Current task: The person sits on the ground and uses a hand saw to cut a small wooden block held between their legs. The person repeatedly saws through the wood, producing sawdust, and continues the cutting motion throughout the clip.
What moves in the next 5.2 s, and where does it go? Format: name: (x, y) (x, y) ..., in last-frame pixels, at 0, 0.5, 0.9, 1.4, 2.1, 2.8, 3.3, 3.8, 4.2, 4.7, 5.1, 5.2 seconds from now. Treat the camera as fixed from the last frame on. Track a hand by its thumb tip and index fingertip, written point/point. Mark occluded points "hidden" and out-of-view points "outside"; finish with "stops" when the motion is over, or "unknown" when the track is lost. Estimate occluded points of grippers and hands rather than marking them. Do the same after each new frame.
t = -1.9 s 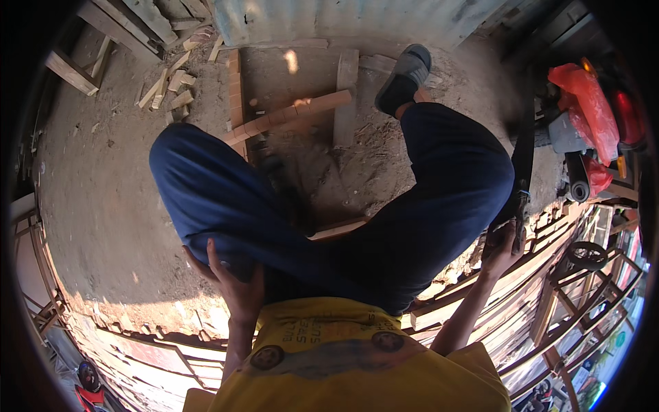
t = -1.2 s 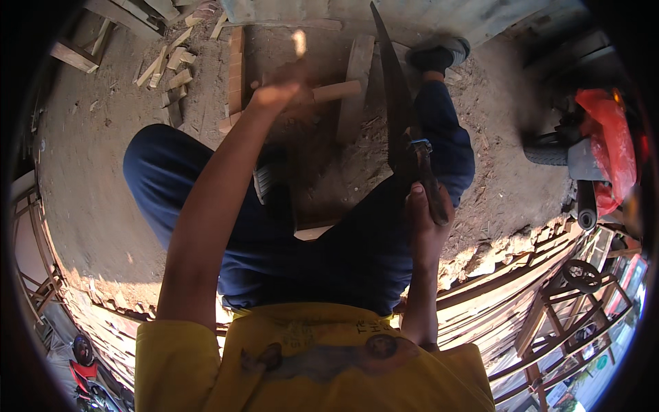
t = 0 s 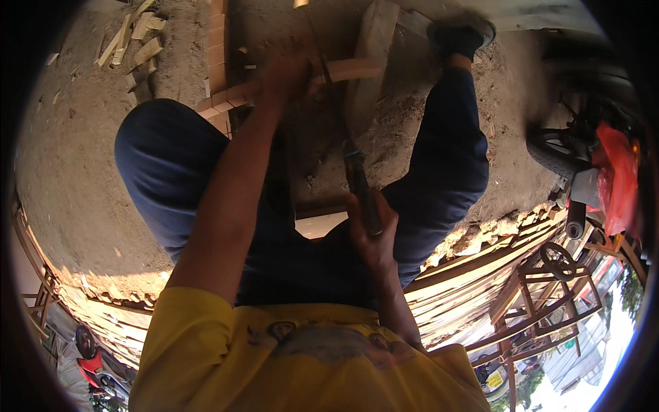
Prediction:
hand saw: (345, 134) (344, 147) (344, 157) (345, 163) (353, 181) (360, 192) (339, 196) (352, 200) (348, 188) (357, 201) (351, 193) (350, 185)
left hand: (311, 82)/(304, 67) (309, 81)/(305, 70) (309, 80)/(306, 67) (307, 77)/(305, 66) (304, 71)/(302, 59) (306, 75)/(304, 66) (299, 71)/(297, 65) (306, 80)/(303, 68) (303, 75)/(301, 62) (300, 66)/(299, 59) (306, 74)/(305, 63) (309, 76)/(309, 65)
right hand: (349, 197)/(356, 203) (344, 201)/(348, 206) (342, 212)/(346, 213) (348, 224)/(350, 224) (358, 241)/(359, 243) (365, 249)/(366, 246) (341, 259)/(344, 260) (355, 262)/(357, 264) (353, 259)/(354, 258) (365, 275)/(368, 274) (358, 261)/(361, 256) (355, 254)/(358, 248)

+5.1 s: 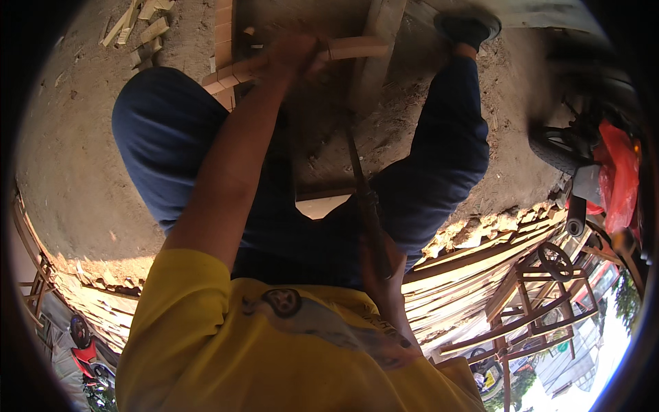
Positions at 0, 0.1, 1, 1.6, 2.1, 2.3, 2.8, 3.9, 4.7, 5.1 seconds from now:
hand saw: (357, 170) (356, 162) (345, 179) (362, 183) (356, 155) (366, 179) (349, 155) (355, 118) (351, 127) (353, 116)
right hand: (362, 240)/(365, 236) (359, 233)/(362, 227) (346, 247)/(349, 248) (360, 245)/(362, 242) (356, 222)/(357, 214) (364, 239)/(366, 239) (349, 220)/(353, 224) (358, 179)/(359, 182) (351, 176)/(352, 182) (357, 179)/(359, 177)

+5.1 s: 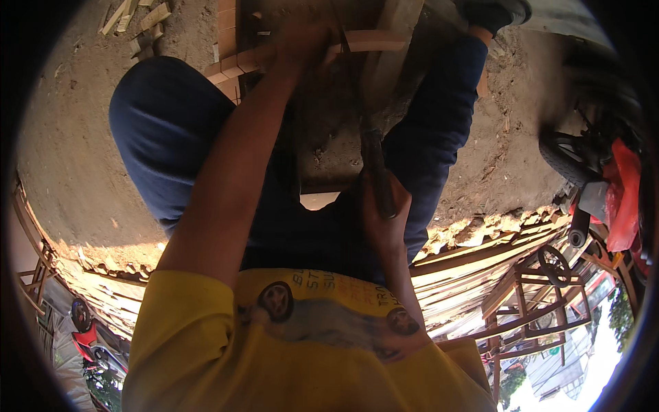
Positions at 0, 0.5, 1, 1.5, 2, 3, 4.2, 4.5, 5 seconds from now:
hand saw: (364, 115) (359, 98) (374, 147) (354, 101) (363, 137) (356, 114) (373, 148) (374, 146) (361, 110)
left hand: (329, 43)/(328, 30) (329, 46)/(330, 32) (321, 42)/(324, 29) (318, 42)/(319, 37) (311, 30)/(302, 37) (317, 51)/(313, 41) (332, 49)/(336, 37) (324, 44)/(324, 32) (321, 36)/(324, 29)
right hand: (365, 182)/(366, 179) (356, 159)/(357, 163) (376, 204)/(376, 209) (342, 180)/(350, 169) (360, 200)/(366, 190) (357, 173)/(360, 179) (373, 201)/(374, 206) (372, 196)/(374, 202) (360, 176)/(362, 178)

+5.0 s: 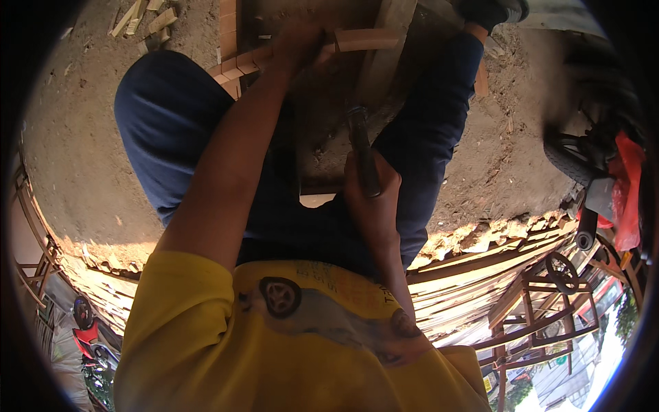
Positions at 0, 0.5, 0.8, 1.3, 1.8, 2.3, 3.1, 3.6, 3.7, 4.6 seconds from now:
hand saw: (354, 103) (369, 149) (372, 168) (375, 180) (375, 182) (363, 75) (350, 97) (354, 99) (352, 101) (411, 92)
left hand: (321, 38)/(324, 31) (323, 36)/(323, 29) (323, 38)/(325, 29) (322, 35)/(322, 30) (327, 33)/(324, 30) (322, 25)/(312, 23) (309, 35)/(307, 30) (318, 26)/(309, 20) (321, 23)/(309, 18) (312, 28)/(307, 7)
right hand: (354, 169)/(356, 171) (370, 211)/(370, 215) (371, 241)/(371, 242) (371, 253)/(371, 257) (378, 258)/(381, 257) (361, 125)/(363, 131) (346, 147)/(351, 157) (350, 152)/(352, 158) (351, 150)/(353, 156) (393, 150)/(390, 156)

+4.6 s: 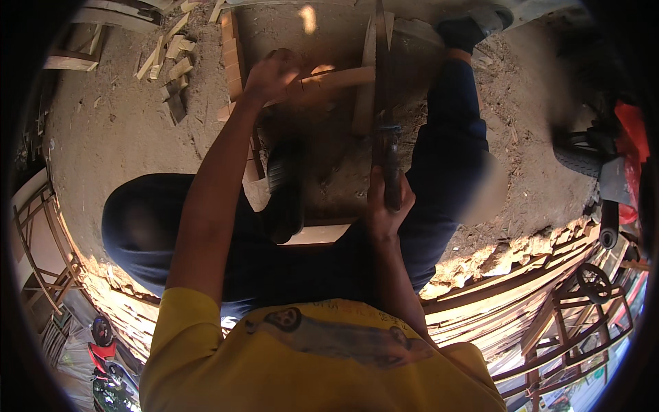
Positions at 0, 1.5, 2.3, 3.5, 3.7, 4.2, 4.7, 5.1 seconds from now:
hand saw: (385, 113) (445, 107) (424, 108) (402, 124) (399, 130) (410, 133) (371, 125) (344, 123)
wooden strip with saw cuts: (297, 88) (295, 96) (294, 97) (294, 97) (294, 97) (292, 95) (310, 94) (309, 93)
long notched wooden plank: (236, 88) (236, 88) (242, 94) (240, 87) (244, 87) (251, 74) stops
left hand: (301, 72)/(295, 53) (269, 107)/(256, 95) (248, 77)/(238, 76) (258, 139)/(241, 131) (259, 135)/(244, 127) (278, 111)/(255, 87) (311, 104)/(307, 78) (329, 98)/(326, 77)
right hand: (375, 171)/(375, 177) (435, 171)/(430, 187) (420, 176)/(418, 177) (405, 188)/(399, 203) (399, 191)/(395, 206) (407, 197)/(402, 211) (367, 188)/(369, 193) (343, 171)/(348, 175)

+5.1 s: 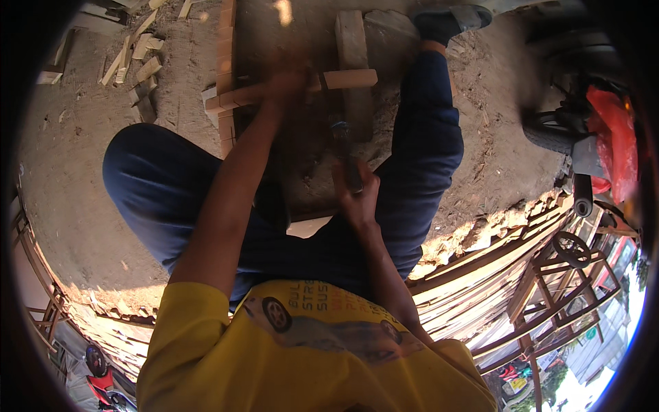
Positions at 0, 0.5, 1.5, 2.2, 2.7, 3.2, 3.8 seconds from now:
hand saw: (336, 115) (333, 120) (350, 171) (352, 171) (354, 193) (344, 154) (346, 177)
wooden strip with saw cuts: (290, 87) (291, 84) (298, 88) (301, 84) (301, 85) (325, 91) (300, 84)
left hand: (308, 91)/(304, 69) (307, 82)/(306, 69) (305, 77)/(304, 74) (299, 92)/(299, 75) (297, 88)/(294, 74) (320, 91)/(317, 73) (296, 88)/(296, 75)
right hand: (337, 163)/(342, 166) (328, 177)/(333, 183) (347, 241)/(352, 237) (353, 250)/(362, 244) (354, 257)/(364, 249) (340, 234)/(346, 223) (344, 250)/(353, 236)

